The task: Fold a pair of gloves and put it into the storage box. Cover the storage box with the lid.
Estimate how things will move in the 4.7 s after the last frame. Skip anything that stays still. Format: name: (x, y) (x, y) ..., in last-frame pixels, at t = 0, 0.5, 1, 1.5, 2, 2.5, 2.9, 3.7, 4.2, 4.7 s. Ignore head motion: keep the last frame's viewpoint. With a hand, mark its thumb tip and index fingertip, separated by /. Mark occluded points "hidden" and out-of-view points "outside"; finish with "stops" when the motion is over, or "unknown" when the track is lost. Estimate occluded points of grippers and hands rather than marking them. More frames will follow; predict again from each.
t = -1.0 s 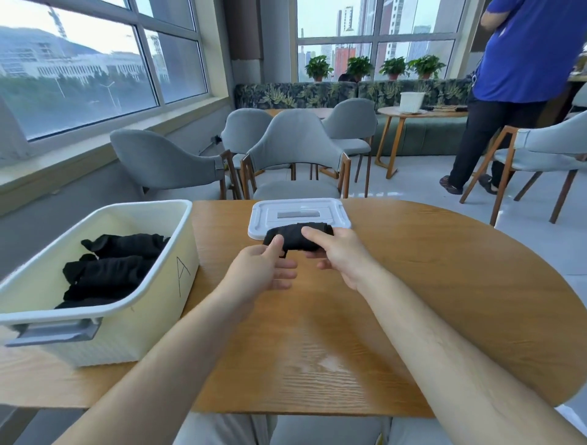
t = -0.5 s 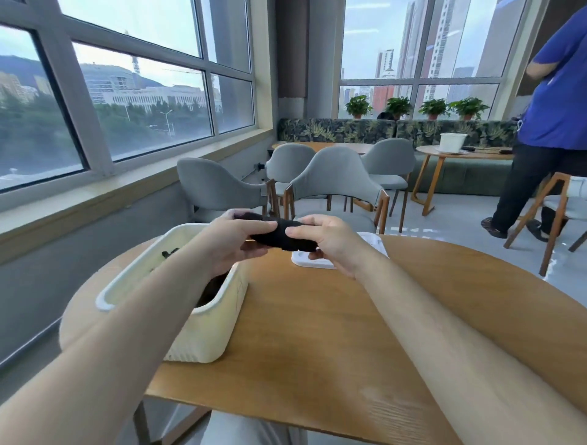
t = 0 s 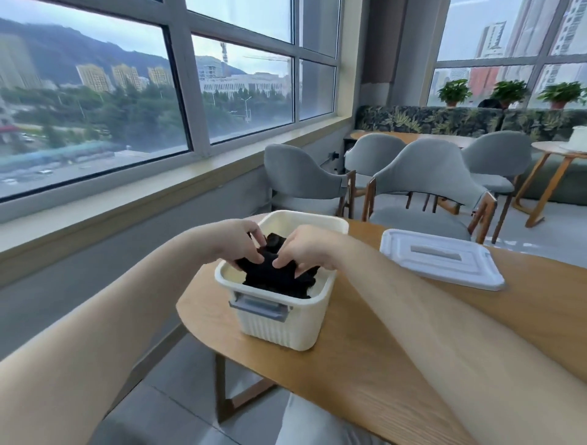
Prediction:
folded pair of black gloves: (271, 267) (275, 280) (284, 280) (284, 280) (284, 280) (284, 280) (284, 280) hidden hidden hidden
white plastic lid with gray handle: (438, 257) (438, 257) (438, 257) (438, 257) (440, 255) (463, 244) (445, 203) (272, 237) (281, 248) (288, 250)
left hand: (263, 261)/(265, 247) (268, 267)/(268, 259) (312, 220)/(315, 227) (409, 267)/(412, 272) (402, 254)/(386, 247) (403, 233)/(400, 245) (374, 200)/(369, 203) (260, 283)/(241, 259) (284, 327)/(266, 284) (284, 315)/(283, 288)
right hand: (278, 267)/(280, 261) (272, 281)/(284, 268) (331, 222)/(339, 241) (489, 283)/(491, 300) (489, 272)/(504, 271) (541, 270)/(546, 267) (538, 222)/(526, 217) (331, 210)/(321, 202) (327, 215)/(315, 211) (332, 218)/(318, 216)

